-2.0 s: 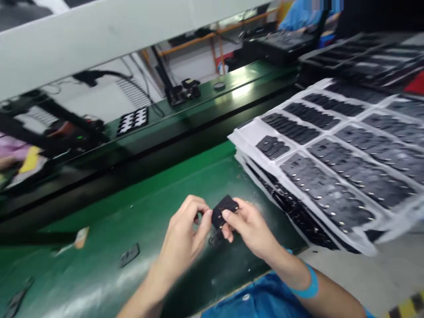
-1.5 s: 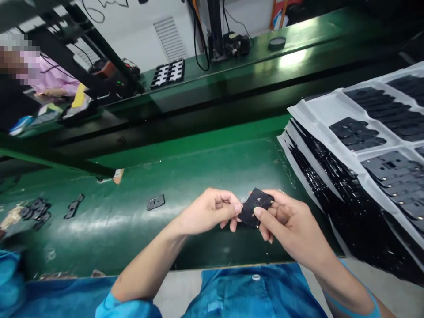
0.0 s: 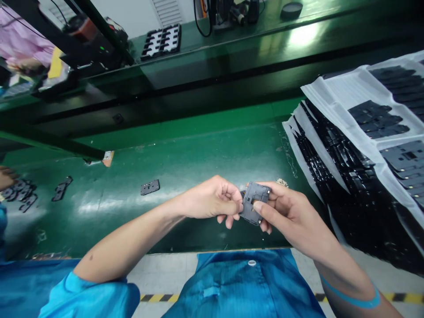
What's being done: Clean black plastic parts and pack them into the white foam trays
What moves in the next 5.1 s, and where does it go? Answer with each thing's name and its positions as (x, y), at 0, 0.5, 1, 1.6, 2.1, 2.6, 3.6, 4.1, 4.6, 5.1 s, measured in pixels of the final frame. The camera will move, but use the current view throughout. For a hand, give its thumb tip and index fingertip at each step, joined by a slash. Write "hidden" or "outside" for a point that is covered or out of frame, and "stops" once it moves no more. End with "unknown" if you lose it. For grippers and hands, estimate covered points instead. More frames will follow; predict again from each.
stack of black plastic plates: (254, 202) (259, 202) (259, 202) (262, 201) (262, 204) (263, 206) (275, 214) (399, 60) (369, 103) (362, 108)
left hand: (244, 215)/(239, 215) (253, 213)/(244, 224) (250, 217)/(244, 219) (249, 215)/(244, 220) (248, 227)/(245, 225) (249, 226)/(244, 226) (264, 219)/(255, 232) (380, 77)/(354, 85) (351, 110)/(353, 96) (362, 110)/(355, 101)
right hand: (250, 207)/(248, 194) (253, 208)/(254, 196) (253, 208)/(254, 198) (251, 213)/(257, 204) (252, 217)/(261, 213) (254, 219)/(257, 211) (267, 227)/(271, 223) (277, 216)/(277, 211) (272, 213)/(274, 210) (267, 213)/(271, 210)

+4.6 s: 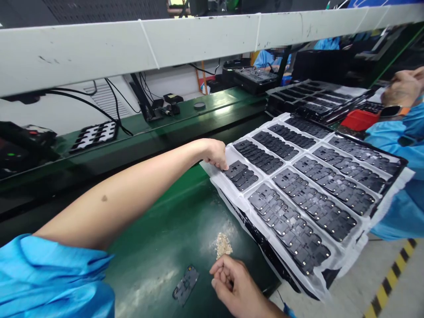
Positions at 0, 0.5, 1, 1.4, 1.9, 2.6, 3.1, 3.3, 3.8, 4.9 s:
flat black plastic plate: (186, 285) (186, 285) (186, 285) (186, 285) (186, 285) (181, 291) (173, 289) (157, 300) (163, 299) outside
flat black plastic plate: outside outside outside outside outside outside outside outside outside (104, 305)
left hand: (227, 173)/(221, 167) (234, 170)/(226, 168) (229, 157)/(221, 157) (222, 262)/(224, 261) outside (182, 304)/(177, 292) (165, 308)/(169, 303) (152, 315)/(158, 317) outside outside
right hand: (210, 285)/(214, 278) (208, 287)/(212, 279) (209, 283)/(212, 281) (225, 252)/(225, 249) (201, 267)/(194, 267) (197, 283)/(183, 285) (184, 285)/(188, 278) (167, 303)/(175, 298) (163, 299)/(174, 297) (142, 312)/(146, 316)

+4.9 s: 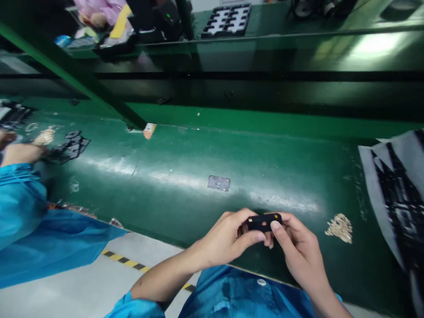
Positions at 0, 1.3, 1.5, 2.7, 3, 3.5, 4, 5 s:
flat black plastic plate: (264, 222) (302, 241) (300, 242) (348, 240) (368, 237) (330, 234) (316, 237) (297, 245)
left hand: (262, 235)/(260, 230) (290, 236)/(291, 250) (287, 232)/(286, 250) (303, 234)/(308, 241) (324, 230)/(319, 237) (324, 237)/(313, 249) (312, 238)/(302, 250) (283, 228)/(280, 248)
right hand: (271, 221)/(265, 224) (318, 246)/(308, 238) (315, 250)/(306, 239) (372, 250)/(360, 242) (402, 251)/(390, 229) (357, 239)/(341, 232) (342, 233)/(323, 233) (314, 252)/(306, 243)

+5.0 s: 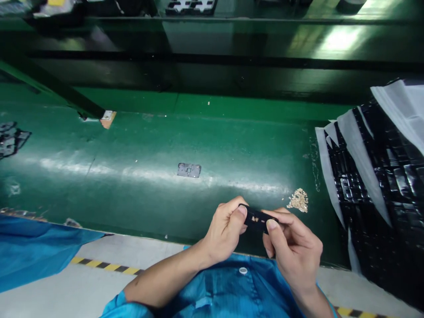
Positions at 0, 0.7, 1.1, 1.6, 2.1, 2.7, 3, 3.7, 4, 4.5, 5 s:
flat black plastic plate: (257, 218) (247, 218) (246, 216) (221, 160) stops
flat black plastic plate: (189, 170) (189, 170) (189, 170) (205, 153) (187, 172) (259, 209) (264, 212) (269, 211) (272, 208) (278, 206) (282, 207)
left hand: (245, 203)/(243, 223) (232, 205)/(229, 228) (235, 209)/(234, 224) (212, 153)/(210, 152) (189, 177)/(185, 177) (263, 217)/(260, 221) (262, 217)/(263, 219) (269, 217)/(267, 223) (275, 213)/(270, 221) (278, 211)/(277, 215) (280, 211)/(279, 217)
right hand: (270, 221)/(262, 214) (256, 219)/(250, 214) (256, 206)/(251, 213) (245, 200)/(241, 192) (243, 208)/(238, 197) (288, 211)/(270, 203) (290, 211)/(274, 207) (291, 207)/(277, 209) (294, 208)/(282, 207) (301, 204)/(287, 200) (304, 204)/(290, 207)

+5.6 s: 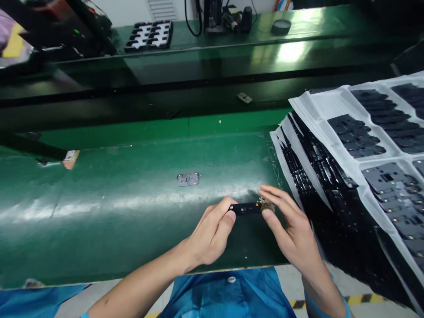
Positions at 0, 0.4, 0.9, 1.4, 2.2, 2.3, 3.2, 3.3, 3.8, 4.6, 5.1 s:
flat black plastic plate: (244, 208) (240, 217) (241, 219) (245, 214) (248, 211) (249, 211) (282, 196) (280, 196) (273, 199) (239, 224) (232, 228)
left hand: (233, 210)/(237, 220) (226, 209)/(227, 226) (226, 210)/(225, 226) (232, 210)/(231, 222) (233, 206)/(233, 219) (233, 207)/(234, 219) (253, 211)/(254, 210) (251, 213)/(252, 210) (245, 208)/(255, 211) (231, 228)/(233, 236) (223, 234)/(226, 244)
right hand: (266, 209)/(258, 195) (250, 222)/(250, 240) (249, 221)/(249, 242) (253, 215)/(248, 229) (255, 214)/(253, 232) (256, 213)/(254, 231) (291, 200)/(280, 205) (289, 200)/(279, 206) (281, 200)/(273, 211) (251, 218)/(244, 217) (243, 220)/(238, 227)

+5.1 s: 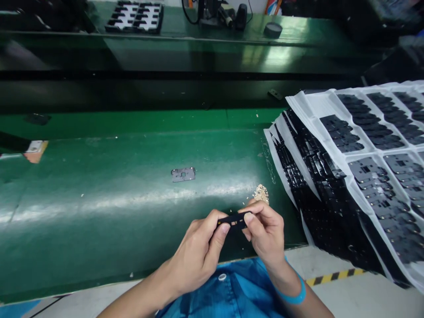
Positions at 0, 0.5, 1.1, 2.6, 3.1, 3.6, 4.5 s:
flat black plastic plate: (235, 220) (227, 223) (223, 225) (188, 177) (185, 177) (185, 177) hidden
flat black plastic plate: (38, 118) (38, 118) (38, 118) (38, 118) (38, 118) (63, 102) (194, 190)
left hand: (226, 225)/(229, 236) (213, 217)/(218, 233) (208, 213)/(211, 231) (180, 178)/(178, 177) (171, 165)/(172, 162) (99, 110)/(85, 118) (190, 176)/(189, 183)
right hand: (246, 211)/(240, 219) (237, 216)/(233, 219) (231, 229)/(226, 223) (215, 212)/(210, 206) (220, 212)/(216, 208) (233, 201)/(226, 199) (206, 235)/(193, 221)

